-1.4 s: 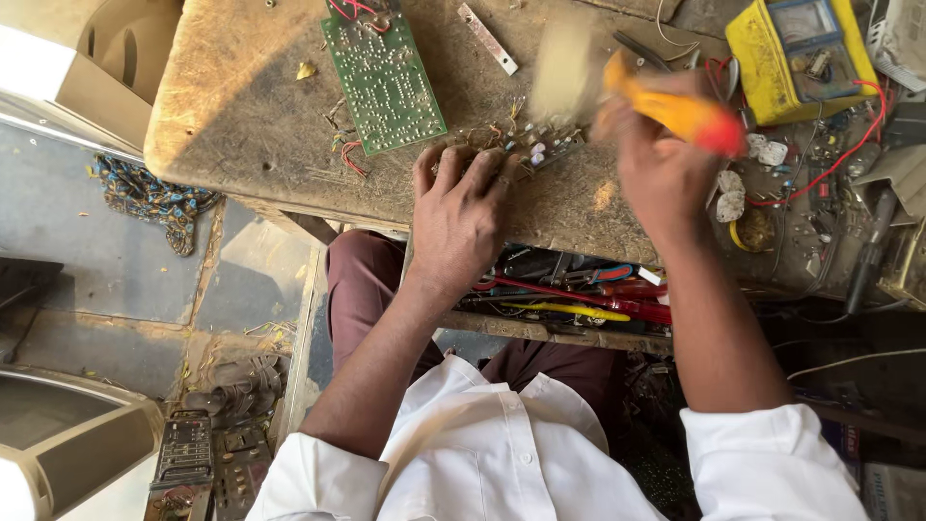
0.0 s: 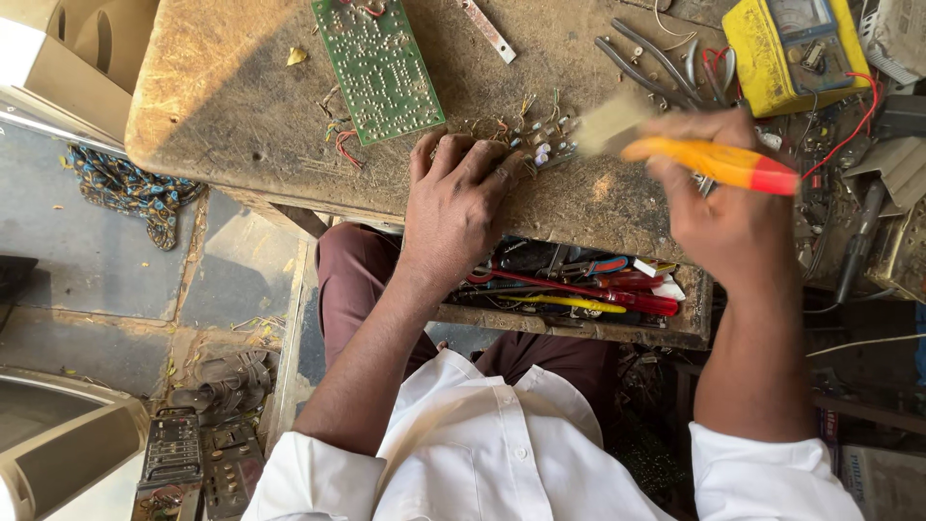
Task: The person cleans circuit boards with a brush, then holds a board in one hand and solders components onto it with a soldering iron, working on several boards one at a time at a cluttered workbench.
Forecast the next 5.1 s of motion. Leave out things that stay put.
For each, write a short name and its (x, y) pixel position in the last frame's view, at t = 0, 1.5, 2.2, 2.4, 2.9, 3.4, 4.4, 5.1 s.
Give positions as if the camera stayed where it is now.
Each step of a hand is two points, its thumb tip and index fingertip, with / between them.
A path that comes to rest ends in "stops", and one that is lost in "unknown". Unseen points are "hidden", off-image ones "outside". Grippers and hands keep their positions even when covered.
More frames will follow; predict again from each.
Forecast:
paintbrush with yellow and red handle: (677, 149) (607, 87) (621, 104) (626, 93) (586, 133) (608, 144) (577, 143) (580, 155)
long narrow circuit board: (518, 153) (522, 155) (520, 155) (522, 151) (483, 163) stops
left hand: (507, 197)/(520, 152) (518, 193)/(522, 158) (521, 195)/(524, 161) (514, 193)/(526, 155) (484, 197)/(477, 178) (482, 206)/(481, 182) (485, 204)/(486, 181) (491, 205)/(486, 176)
right hand: (654, 152)/(678, 127) (593, 93)/(599, 86) (607, 104)/(606, 98) (610, 100)/(619, 81) (571, 137)/(581, 119) (590, 139)/(610, 116) (567, 160)/(573, 149) (571, 148)/(600, 135)

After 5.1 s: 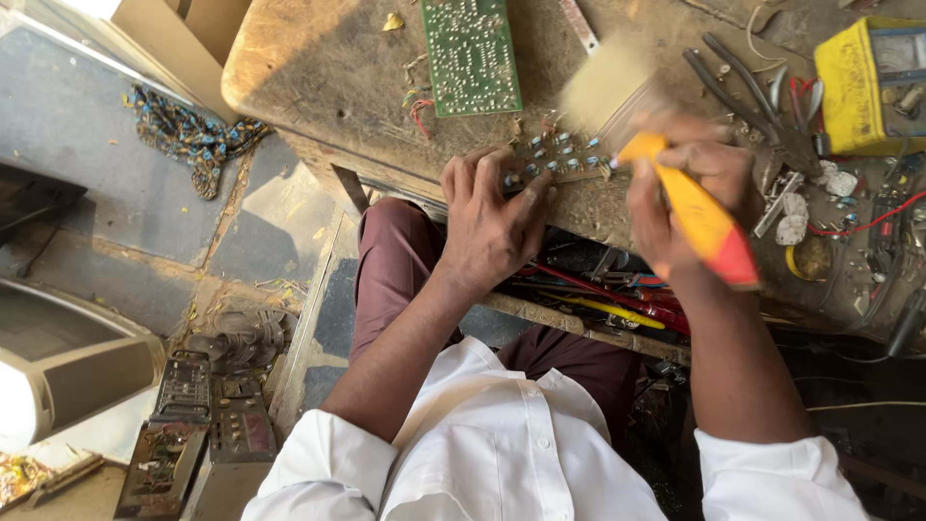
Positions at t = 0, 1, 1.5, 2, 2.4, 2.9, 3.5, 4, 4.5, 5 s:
paintbrush with yellow and red handle: (658, 162) (700, 168) (718, 169) (715, 323) (695, 376) (611, 280) (632, 294) stops
long narrow circuit board: (550, 159) (559, 162) (566, 159) (571, 155) (572, 147) (569, 143) (637, 218) (661, 259) (652, 255) (640, 253)
left hand: (545, 202)/(548, 172) (547, 201)/(548, 174) (539, 200)/(543, 176) (531, 195)/(532, 144) (542, 183)/(548, 113) (539, 176)/(533, 113) (584, 249)/(548, 193) (610, 301)/(613, 273) (634, 288)/(641, 260) (623, 282)/(618, 264)
right hand: (646, 155)/(681, 145) (684, 173)/(717, 169) (705, 177)/(730, 174) (688, 336)/(723, 338) (668, 376)/(686, 359) (599, 286)/(625, 264) (634, 266)/(728, 243) (664, 258)/(717, 230) (645, 262)/(692, 225) (631, 264)/(673, 222)

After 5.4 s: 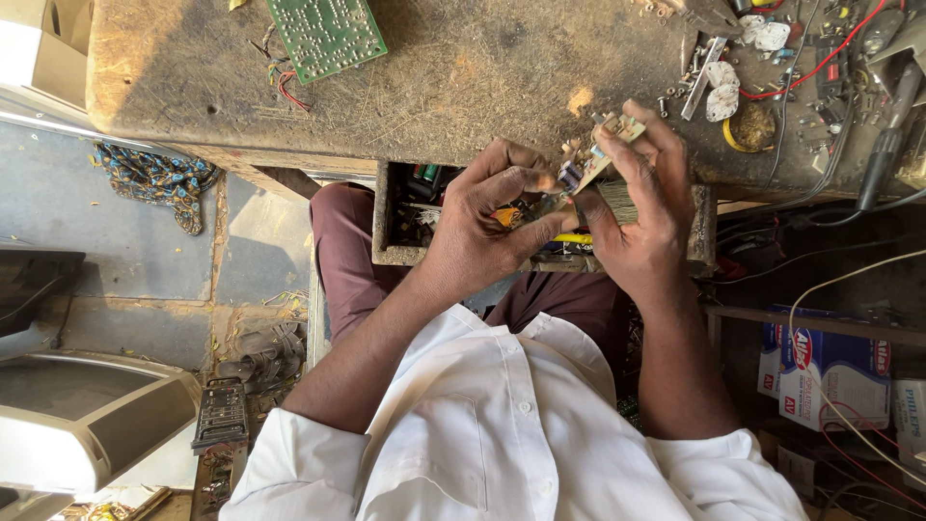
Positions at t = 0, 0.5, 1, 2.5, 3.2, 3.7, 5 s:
long narrow circuit board: (573, 174) (570, 178) (573, 186) (570, 196) (587, 185) (605, 193) (601, 189)
left hand: (570, 223)/(549, 192) (545, 199)/(546, 193) (549, 209)/(553, 198) (536, 205)/(548, 182) (587, 231)/(576, 195) (593, 225)/(589, 200) (537, 195)/(543, 176)
right hand: (570, 185)/(602, 128) (570, 192)/(599, 140) (577, 190)/(597, 158) (568, 191)/(588, 158) (589, 230)/(597, 168) (593, 239)/(610, 173) (627, 223)/(606, 169)

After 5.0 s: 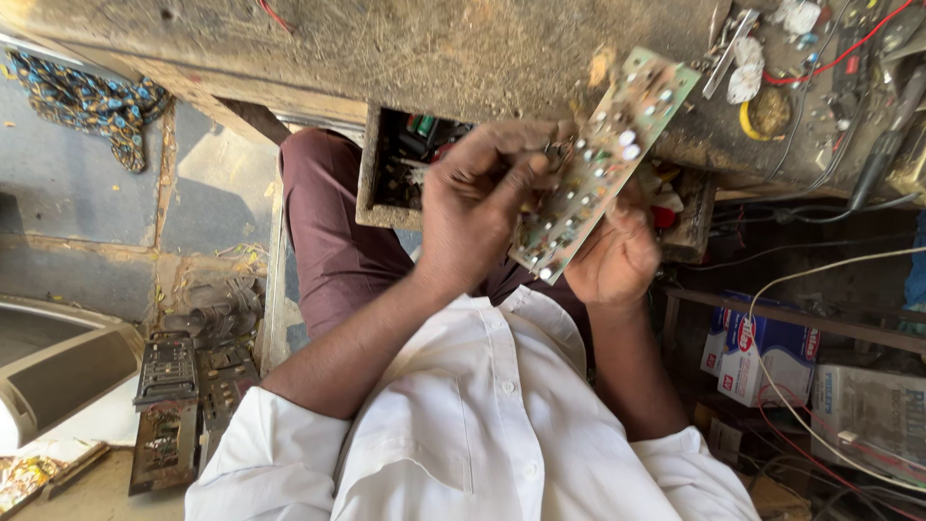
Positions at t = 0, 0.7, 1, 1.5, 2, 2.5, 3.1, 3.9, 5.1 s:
long narrow circuit board: (605, 164) (651, 158) (659, 153) (667, 141) (625, 116) (571, 104) (544, 80) (583, 103) (600, 106)
soldering iron: (906, 110) (906, 110) (906, 110) (906, 110) (906, 110) (906, 110) (879, 160) hidden (718, 248)
left hand: (541, 163)/(549, 144) (552, 249)/(562, 220) (560, 275)/(571, 231) (554, 261)/(563, 219) (545, 236)/(556, 203) (534, 207)/(549, 181) (520, 205)/(530, 185) (551, 201)/(566, 182) (565, 195)/(583, 178)
right hand: (626, 202)/(608, 143) (649, 200)/(656, 126) (652, 190)/(673, 130) (634, 184)/(694, 126) (593, 138)/(663, 83) (574, 115)/(613, 64) (833, 208)/(876, 206) outside/(913, 289) (756, 270)/(776, 257)

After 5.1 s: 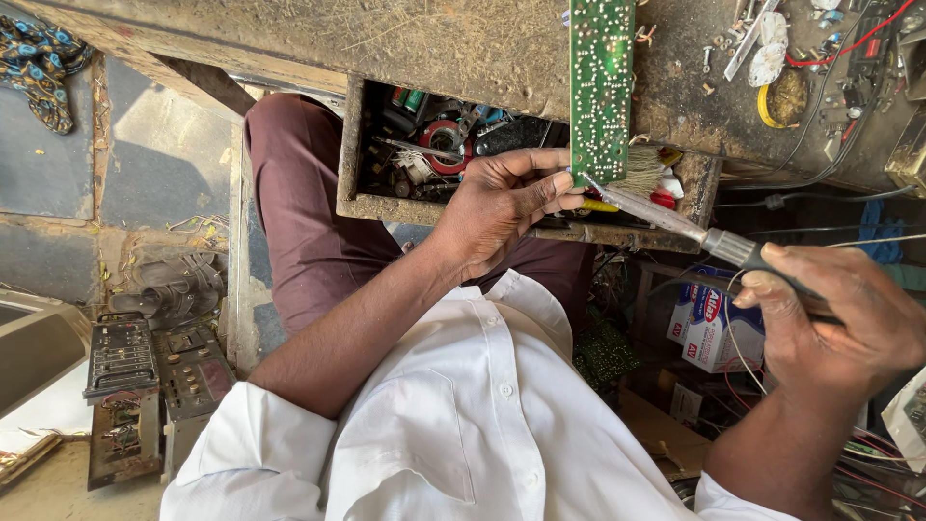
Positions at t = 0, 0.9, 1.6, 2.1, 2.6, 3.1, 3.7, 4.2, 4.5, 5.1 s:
soldering iron: (731, 247) (719, 255) (732, 246) (730, 245) (736, 232) (736, 220) (731, 225) (730, 229) (729, 232) (750, 222)
right hand: (755, 262)/(776, 250) (747, 282)/(740, 266) (755, 280)/(767, 260) (750, 284)/(761, 259) (759, 263)/(772, 244) (755, 243)/(773, 228) (755, 254)/(763, 235) (755, 259)/(761, 237) (758, 265)/(757, 242) (780, 244)/(796, 225)

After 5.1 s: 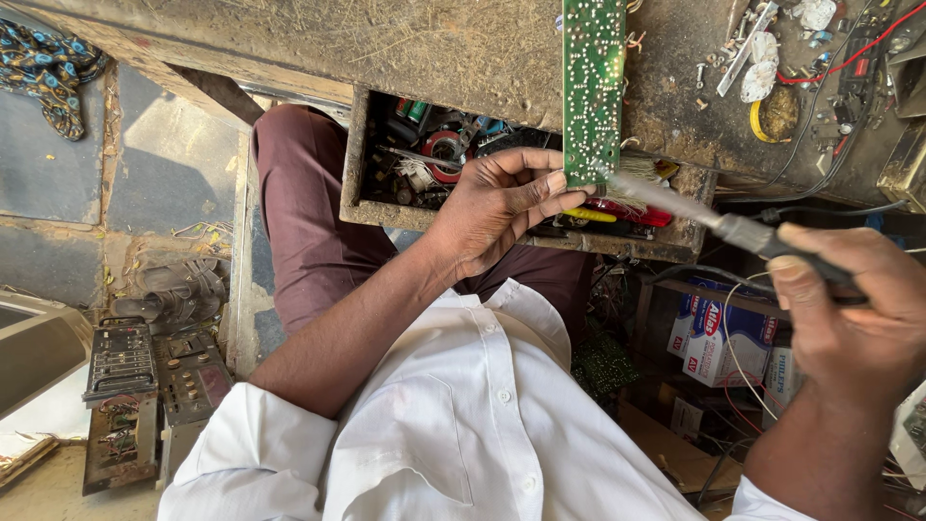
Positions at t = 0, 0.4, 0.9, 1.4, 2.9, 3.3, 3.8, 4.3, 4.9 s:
long narrow circuit board: (593, 82) (594, 85) (594, 87) (594, 87) (592, 77) (595, 79) (590, 75) (587, 75) (557, 24)
soldering iron: (744, 233) (729, 237) (728, 242) (726, 237) (700, 212) (699, 213) (707, 213) (859, 216) (811, 240)
left hand: (550, 178)/(571, 161) (553, 181)/(572, 162) (552, 180)/(571, 164) (554, 182)/(571, 165) (559, 180)/(571, 171) (563, 186)/(571, 173) (562, 180)/(572, 173) (566, 193)/(568, 160) (510, 124)/(501, 78)
right hand: (774, 256)/(789, 237) (760, 250)/(773, 237) (760, 271)/(769, 254) (766, 273)/(755, 244) (729, 236)/(715, 212) (726, 238)/(714, 213) (738, 241)/(737, 206) (899, 247)/(890, 228) (841, 266)/(852, 251)

